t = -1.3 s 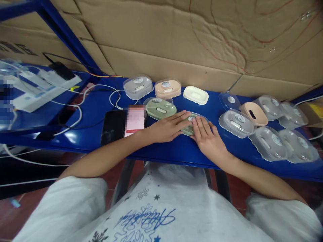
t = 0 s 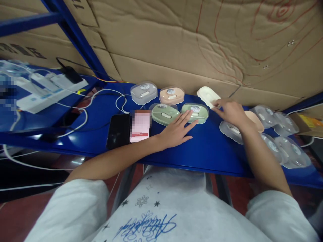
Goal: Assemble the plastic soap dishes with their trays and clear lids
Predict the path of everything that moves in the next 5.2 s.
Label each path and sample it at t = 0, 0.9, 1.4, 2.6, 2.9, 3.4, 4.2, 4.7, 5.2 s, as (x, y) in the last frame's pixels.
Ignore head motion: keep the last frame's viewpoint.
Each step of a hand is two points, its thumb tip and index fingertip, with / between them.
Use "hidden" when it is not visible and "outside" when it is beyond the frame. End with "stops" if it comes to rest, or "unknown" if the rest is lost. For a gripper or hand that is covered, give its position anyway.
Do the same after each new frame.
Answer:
green soap dish body: (165, 114) (169, 118) (170, 119) (181, 126) (181, 126) (183, 128) (184, 128) (177, 121) (166, 111)
peach soap dish body: (254, 121) (254, 121) (254, 121) (254, 121) (254, 121) (254, 121) (254, 121) (254, 121) (246, 117)
cream drain tray: (209, 97) (196, 139) (200, 126) (208, 126) (208, 126) (208, 126) (208, 126) (204, 125) (208, 126)
clear lid with sticker: (163, 108) hidden hidden (181, 123) (181, 122) (183, 126) (184, 126) (177, 118) (166, 108)
left hand: (192, 136)/(198, 121) (178, 128)/(180, 105) (170, 128)/(178, 110) (178, 136)/(185, 116) (180, 139)/(186, 117) (181, 141)/(187, 119) (184, 141)/(187, 118) (181, 129)/(178, 110) (188, 141)/(197, 128)
right hand: (213, 109)/(212, 108) (246, 119)/(247, 115) (202, 128)/(196, 124) (189, 140)/(185, 124) (189, 140)/(185, 126) (188, 142)/(188, 123) (190, 143)/(191, 121) (196, 131)/(195, 115) (242, 117)/(244, 119)

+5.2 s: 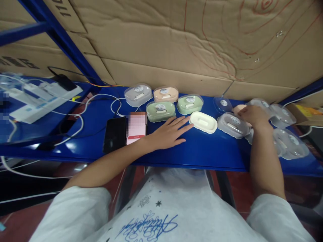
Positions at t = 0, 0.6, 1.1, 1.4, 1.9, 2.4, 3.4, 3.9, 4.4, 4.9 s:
green soap dish body: (160, 111) (160, 111) (160, 111) (160, 111) (160, 111) (160, 111) (160, 111) (161, 111) (174, 116) (174, 116)
peach soap dish body: (242, 111) (189, 125) (188, 125) (190, 128) (190, 133) (188, 132) (186, 134) (199, 118) (200, 113) (204, 114)
cream drain tray: (203, 122) (189, 137) hidden hidden hidden hidden hidden hidden hidden hidden
clear lid with sticker: (223, 104) (223, 104) (223, 104) (223, 104) (221, 102) (189, 127) (187, 125) (201, 113) (200, 109) (202, 108)
clear lid with sticker: (160, 108) (160, 108) (160, 108) (160, 108) (160, 108) (160, 108) (160, 108) (161, 108) (174, 113) (174, 113)
left hand: (185, 139)/(193, 126) (182, 138)/(187, 128) (179, 134)/(182, 129) (180, 134)/(180, 131) (181, 137)/(180, 132) (182, 136)/(189, 120) (182, 136)/(186, 123) (173, 123)/(174, 110) (179, 129)/(185, 119) (174, 123)/(177, 112)
right hand: (238, 111)/(241, 113) (195, 131)/(189, 129) (189, 137)/(181, 131) (202, 115)/(199, 111) (215, 105)/(221, 97) (196, 135)/(189, 120) (191, 138)/(185, 123) (200, 124)/(202, 111) (201, 119)/(200, 106) (225, 120)/(224, 109)

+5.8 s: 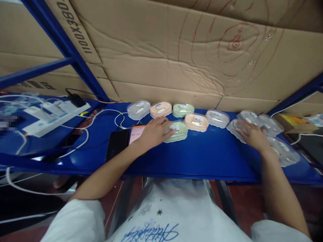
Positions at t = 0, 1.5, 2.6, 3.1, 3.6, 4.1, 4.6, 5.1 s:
green soap dish body: (175, 131) (169, 122) (162, 151) stops
peach soap dish body: (161, 110) (161, 110) (161, 110) (161, 111) (160, 112) (163, 111) (165, 112) (157, 123)
gray soap dish body: (240, 130) (232, 127) stops
cream drain tray: hidden hidden (195, 136) (202, 159) stops
clear lid with sticker: (197, 120) (206, 117) hidden hidden hidden hidden hidden hidden
clear lid with sticker: (183, 107) (183, 107) (183, 107) (183, 114) (183, 122) (183, 130) stops
clear lid with sticker: (175, 128) (170, 114) hidden hidden hidden hidden hidden hidden
left hand: (174, 132)/(172, 125) (170, 130)/(172, 131) (174, 135)/(181, 135) (159, 113)/(159, 107) (163, 120)/(164, 113) (161, 114)/(163, 110) (158, 108)/(161, 103) (142, 107)/(138, 102)
right hand: (238, 128)/(238, 122) (206, 122)/(200, 118) (200, 104)/(196, 97) unknown

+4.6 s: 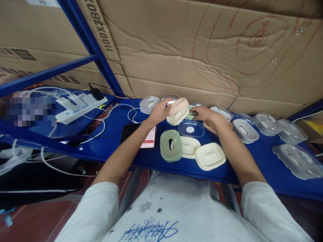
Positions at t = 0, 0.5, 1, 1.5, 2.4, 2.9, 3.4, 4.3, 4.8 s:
green soap dish body: (171, 145) (171, 145) (171, 145) (171, 145) (171, 145) (184, 136) (181, 104) (175, 100) (175, 100)
green soap dish body: (193, 112) (194, 110) (194, 110) (195, 111) (200, 110) stops
peach soap dish body: (178, 108) (170, 118) (170, 118) (170, 118) (170, 118) (170, 118) (170, 118) (187, 116) (192, 117)
gray soap dish body: (149, 104) (152, 105) (154, 106) (155, 104) (175, 107) stops
cream drain tray: (210, 156) (210, 156) (210, 156) (210, 156) (210, 156) (217, 149) (220, 148) (223, 116) (206, 98)
cream drain tray: (189, 147) (189, 147) (189, 147) (189, 147) (189, 147) (189, 147) (188, 147) (222, 118) (203, 102)
cream drain tray: (178, 117) (170, 118) stops
left hand: (169, 104)/(172, 100) (153, 103)/(150, 98) (159, 109)/(156, 109) (160, 108)/(158, 106) (166, 168)/(185, 145) (182, 154)/(187, 142) (184, 112)/(183, 102) (177, 128)/(183, 128) (186, 129)/(189, 124)
right hand: (193, 120)/(189, 113) (193, 108)/(189, 105) (188, 112)/(184, 110) (188, 112)/(184, 111) (219, 170)/(206, 144) (195, 160)/(189, 144) (192, 160)/(191, 146) (227, 119)/(221, 115) (187, 104)/(185, 101)

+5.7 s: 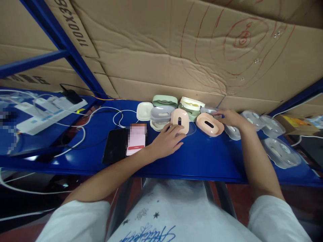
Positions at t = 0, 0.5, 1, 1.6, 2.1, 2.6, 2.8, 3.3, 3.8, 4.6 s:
gray soap dish body: (232, 130) (232, 130) (230, 125) (209, 112) stops
gray soap dish body: (253, 120) (253, 120) (253, 120) (253, 120) (253, 120) (253, 120) (253, 120) (253, 120) (250, 120) (237, 120)
cream drain tray: hidden hidden (230, 133) (231, 137) (219, 106) (211, 108) stops
clear lid with sticker: (234, 116) (234, 116) (234, 116) (234, 116) (233, 117) (232, 118) (234, 115) (207, 102) (200, 100) (200, 100)
left hand: (182, 141)/(185, 136) (183, 147)/(186, 142) stops
right hand: (219, 116)/(215, 114) (216, 109)/(213, 108) (231, 126)/(230, 125) (222, 127)/(227, 126) (221, 115)/(220, 111) (228, 120)/(230, 115) (236, 113)/(234, 112) (209, 107)/(208, 101) (244, 117)/(253, 114) (214, 107)/(212, 100)

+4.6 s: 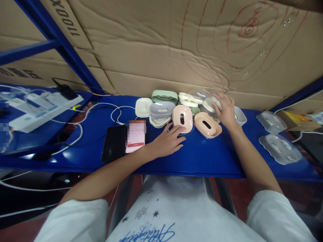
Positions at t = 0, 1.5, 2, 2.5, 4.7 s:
gray soap dish body: (238, 116) (190, 89) stops
gray soap dish body: (280, 149) (280, 149) (274, 148) (231, 138) (231, 138)
left hand: (182, 144)/(185, 140) (183, 141)/(185, 136) (183, 141)/(185, 138) (184, 141)/(187, 138) (185, 141)/(190, 135)
right hand: (215, 103)/(213, 96) (201, 88)/(198, 80) (263, 144)/(276, 135) (236, 117)/(238, 111) unknown

